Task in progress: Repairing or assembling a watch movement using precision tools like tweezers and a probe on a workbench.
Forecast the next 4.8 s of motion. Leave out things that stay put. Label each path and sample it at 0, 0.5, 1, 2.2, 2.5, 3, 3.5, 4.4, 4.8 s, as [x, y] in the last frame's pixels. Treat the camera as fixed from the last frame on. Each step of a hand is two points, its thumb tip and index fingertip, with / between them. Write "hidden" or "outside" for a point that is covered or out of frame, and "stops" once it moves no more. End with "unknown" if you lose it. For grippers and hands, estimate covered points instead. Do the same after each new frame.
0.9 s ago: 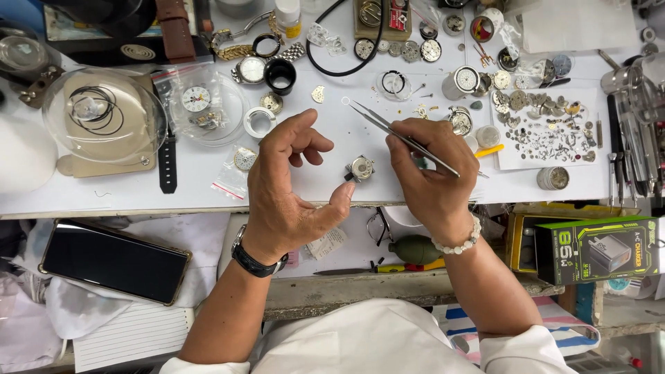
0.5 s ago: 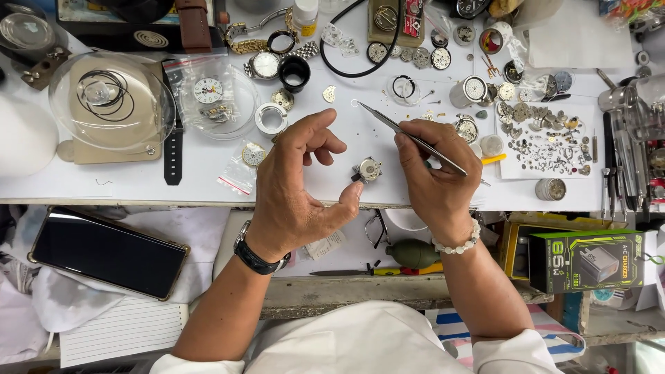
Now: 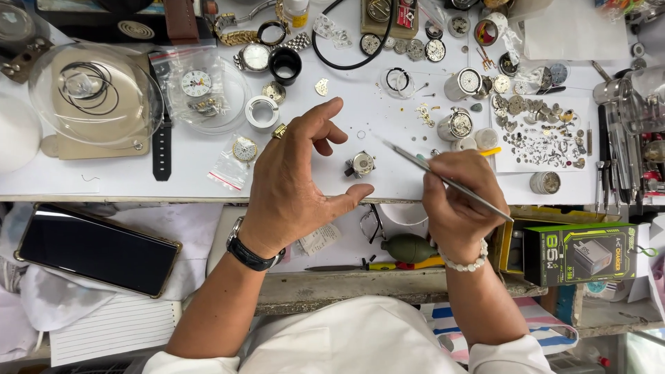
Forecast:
metal tweezers: [449, 182] [431, 176] [425, 179] [444, 196] [441, 195] [440, 196] [441, 196] [441, 196] [464, 195]
tiny thin metal ring: [361, 134] [361, 134] [364, 138] [373, 160] [369, 162] hidden hidden hidden hidden
left hand: [367, 190]/[335, 109] [366, 186]/[342, 109] [363, 177]/[351, 119] [360, 174]/[351, 120] [356, 174]/[351, 118] [356, 174]/[352, 117] [354, 174]/[352, 118] [355, 174]/[353, 119] [363, 185]/[357, 117]
right hand: [433, 170]/[437, 167] [421, 171]/[426, 165] [415, 172]/[418, 171] [431, 188]/[436, 188] [426, 188]/[430, 187] [424, 188]/[430, 188] [427, 188]/[432, 187] [428, 189]/[432, 188] [458, 194]/[461, 188]

